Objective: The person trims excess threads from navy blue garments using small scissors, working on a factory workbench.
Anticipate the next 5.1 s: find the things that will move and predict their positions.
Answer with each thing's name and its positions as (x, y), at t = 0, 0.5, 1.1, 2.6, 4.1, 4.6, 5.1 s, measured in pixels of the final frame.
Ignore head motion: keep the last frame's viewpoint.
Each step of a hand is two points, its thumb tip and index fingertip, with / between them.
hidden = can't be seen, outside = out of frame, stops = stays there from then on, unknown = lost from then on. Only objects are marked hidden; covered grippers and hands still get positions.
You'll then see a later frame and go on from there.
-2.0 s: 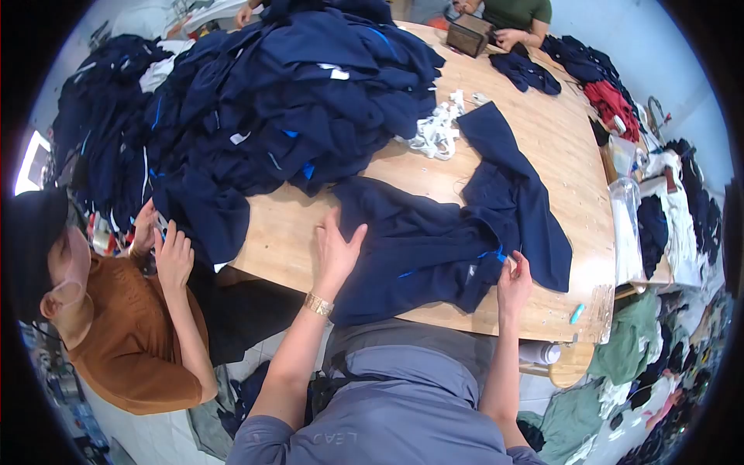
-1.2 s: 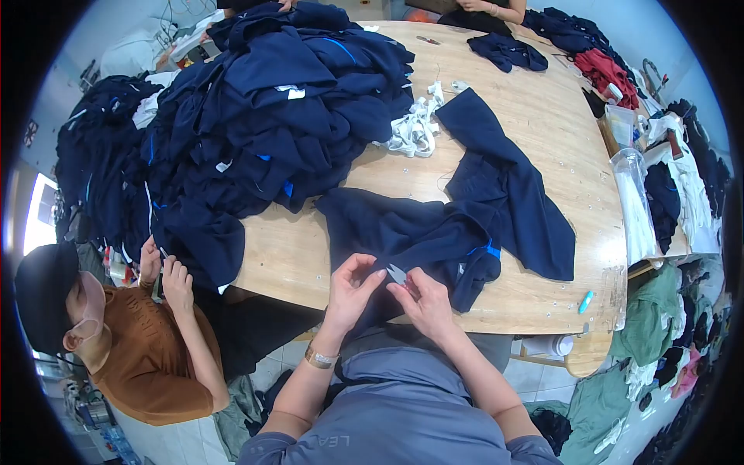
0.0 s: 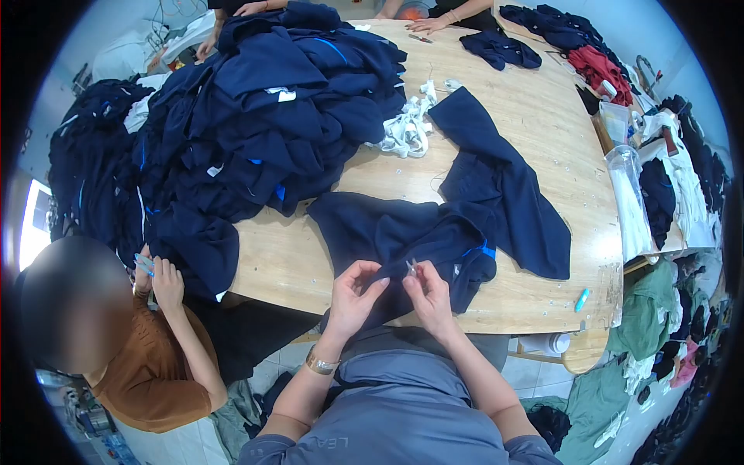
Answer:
navy garment with blue trim: (403, 246) (399, 254) (412, 259) (433, 251) stops
red-handled thread snips: (413, 272) (459, 269) (460, 265) (462, 246) (444, 257) (441, 262) (439, 261)
left hand: (387, 282)/(383, 271) (340, 257)/(335, 257) (388, 264)/(373, 270) (383, 230)/(411, 230) (390, 234)/(409, 229) (396, 243)/(409, 230) (384, 245)/(413, 243)
right hand: (401, 278)/(409, 275) (444, 264)/(449, 267) (443, 266)/(444, 267) (436, 247)/(445, 257) (432, 259)/(448, 263) (426, 263)/(447, 265) (422, 266)/(446, 269)

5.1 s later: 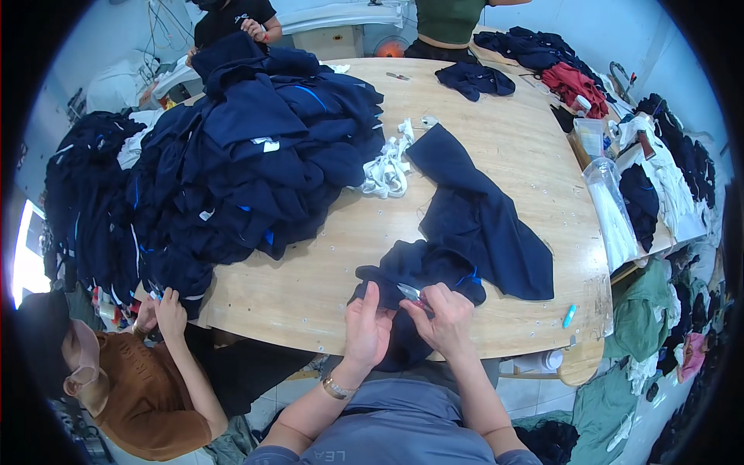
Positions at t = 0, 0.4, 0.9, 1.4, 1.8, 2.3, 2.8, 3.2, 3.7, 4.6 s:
red-handled thread snips: (417, 296) (416, 296) (420, 300) (434, 292) (450, 294) (428, 330) (442, 289) (448, 281) (435, 290) (422, 302)
left hand: (365, 286)/(392, 282) (369, 289)/(395, 285) (376, 294)/(399, 299) (372, 290)/(391, 292) (376, 281)/(392, 277) (376, 281)/(394, 277) (393, 294)/(399, 294) (402, 292)/(406, 285) (396, 291)/(405, 284) (386, 287)/(388, 276)
right hand: (401, 303)/(425, 304) (402, 303)/(426, 304) (401, 293)/(411, 298) (403, 293)/(413, 296) (428, 304)/(426, 310) (402, 351)/(405, 349) (415, 293)/(416, 301) (431, 291)/(430, 295) (414, 290)/(416, 299) (409, 307)/(430, 305)

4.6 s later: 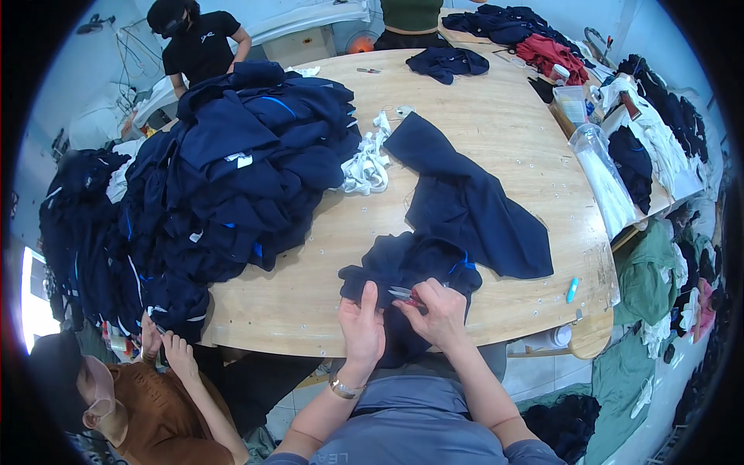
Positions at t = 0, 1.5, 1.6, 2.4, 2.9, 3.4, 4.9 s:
red-handled thread snips: (410, 296) (413, 320) (427, 320) (407, 304) (408, 305) (407, 307) (418, 305)
left hand: (370, 286)/(371, 274) (377, 296)/(384, 293) (379, 296)/(384, 294) (365, 291)/(374, 289) (365, 291)/(374, 285) (371, 298)/(377, 295) (375, 295)/(380, 289)
right hand: (398, 303)/(419, 298) (396, 306)/(395, 295) (403, 306)/(405, 297) (393, 311)/(411, 308) (394, 311)/(412, 309) (392, 313)/(412, 311) (402, 290)/(406, 282)

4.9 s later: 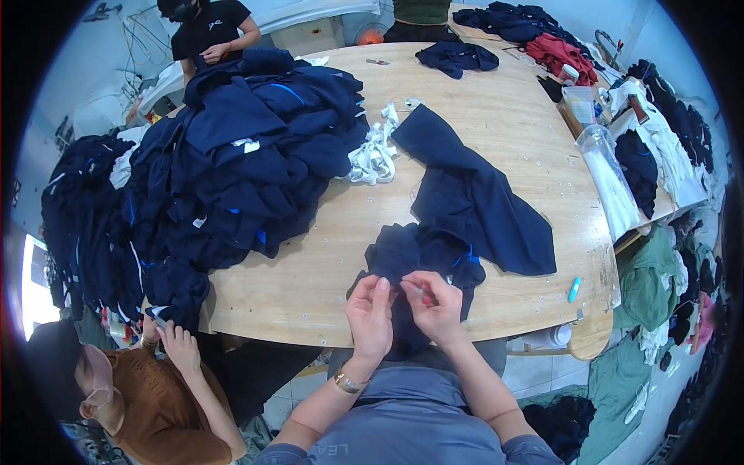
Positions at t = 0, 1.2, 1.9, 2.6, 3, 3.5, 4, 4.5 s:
navy garment with blue trim: (415, 270) (414, 270) (411, 274) (424, 292) (417, 294) (417, 290) (405, 290) (396, 286)
red-handled thread snips: (423, 295) (420, 283) (438, 293) (511, 233) (486, 237) (485, 245) (474, 251) (457, 273)
left hand: (380, 284)/(385, 278) (377, 277)/(386, 272) (380, 275)/(385, 278) (353, 252)/(371, 268) (412, 274)/(425, 273) (383, 257)/(382, 303) (373, 255)/(393, 252) (372, 265)/(391, 257)
right hand: (407, 280)/(411, 272) (401, 285)/(419, 277) (408, 289)/(434, 286) (476, 251)/(497, 244) (455, 263)/(475, 251) (457, 255)/(471, 252) (437, 264)/(456, 261) (432, 267)/(447, 269)

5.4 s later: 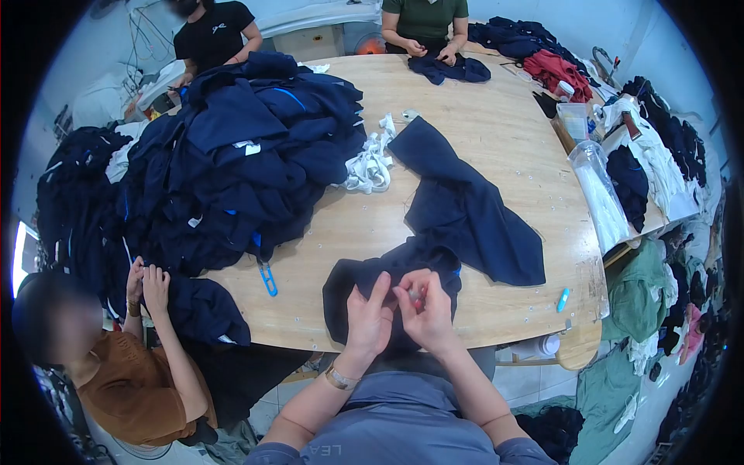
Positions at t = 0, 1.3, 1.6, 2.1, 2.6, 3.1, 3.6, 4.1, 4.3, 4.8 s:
red-handled thread snips: (416, 299) (418, 285) (419, 285) (442, 268) (386, 351) (422, 290) (419, 289) stops
left hand: (379, 276)/(385, 270) (367, 272)/(391, 270) (373, 277)/(397, 278) (369, 274)/(393, 269) (361, 267)/(389, 267) (356, 269)/(387, 267) (362, 271)/(396, 271) stops
right hand: (398, 293)/(409, 287) (411, 295)/(430, 287) (410, 297)/(430, 287) (427, 280)/(438, 276) (392, 339)/(396, 330) (410, 301)/(431, 292) (409, 300)/(432, 290) (406, 299)/(430, 292) stops

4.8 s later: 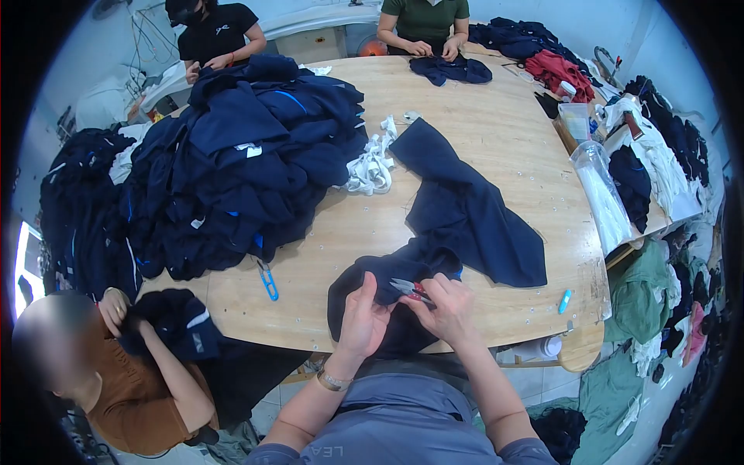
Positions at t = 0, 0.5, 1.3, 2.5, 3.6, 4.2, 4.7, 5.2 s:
red-handled thread snips: (414, 291) (414, 294) (429, 293) (409, 308) (419, 294) (442, 282) (437, 282) (412, 293)
left hand: (360, 275)/(394, 274) (358, 274)/(390, 269) (361, 274)/(394, 272) (382, 278)/(392, 288) (383, 281)/(394, 295) (375, 277)/(391, 284) (362, 273)/(384, 270) (385, 283)/(392, 286)
right hand: (402, 299)/(426, 295) (401, 302)/(424, 299) (401, 293)/(413, 282) (409, 293)/(410, 274) (418, 281)/(419, 267) (427, 264)/(429, 257) (416, 288)/(425, 283) (405, 286)/(403, 275)

